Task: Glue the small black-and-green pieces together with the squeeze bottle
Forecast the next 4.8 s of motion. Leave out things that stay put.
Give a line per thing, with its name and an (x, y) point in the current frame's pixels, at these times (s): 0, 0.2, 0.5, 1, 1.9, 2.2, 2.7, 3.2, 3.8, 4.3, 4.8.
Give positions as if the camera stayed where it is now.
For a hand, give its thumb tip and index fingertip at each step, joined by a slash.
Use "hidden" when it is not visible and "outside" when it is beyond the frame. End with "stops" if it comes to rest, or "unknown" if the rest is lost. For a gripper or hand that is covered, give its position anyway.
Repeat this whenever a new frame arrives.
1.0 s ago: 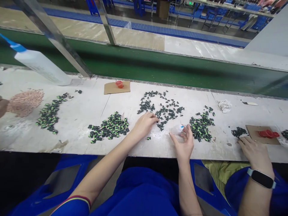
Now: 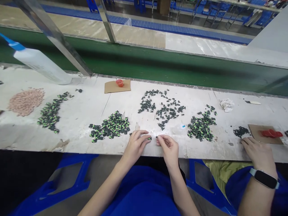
small clear squeeze bottle with blue tip: (179, 129) (179, 129) (179, 129) (179, 129) (179, 129) (179, 129) (178, 128) (174, 141) (168, 140) stops
small black-and-green piece: (149, 139) (150, 139) (153, 142) (158, 146) (172, 148) (202, 136) hidden hidden hidden hidden hidden
small black piece: (157, 137) (154, 139) (155, 142) (160, 146) (172, 148) (203, 137) hidden hidden hidden hidden hidden
small black-and-green piece: (130, 134) (130, 134) (130, 134) (130, 134) (130, 134) (130, 134) (130, 134) (130, 134) (150, 140) stops
left hand: (149, 139)/(151, 136) (149, 138)/(152, 138) (151, 141)/(155, 143) (157, 147)/(159, 146) (171, 150)/(174, 149) (149, 140)/(157, 137) (128, 137)/(139, 136) (147, 142)/(149, 137) (149, 141)/(150, 138) stops
right hand: (158, 136)/(157, 137) (156, 139)/(155, 140) (156, 142)/(154, 143) (162, 149)/(160, 152) (173, 150)/(171, 146) (200, 139)/(203, 134) (174, 130)/(178, 126) (171, 142)/(172, 137) (165, 137)/(165, 142) stops

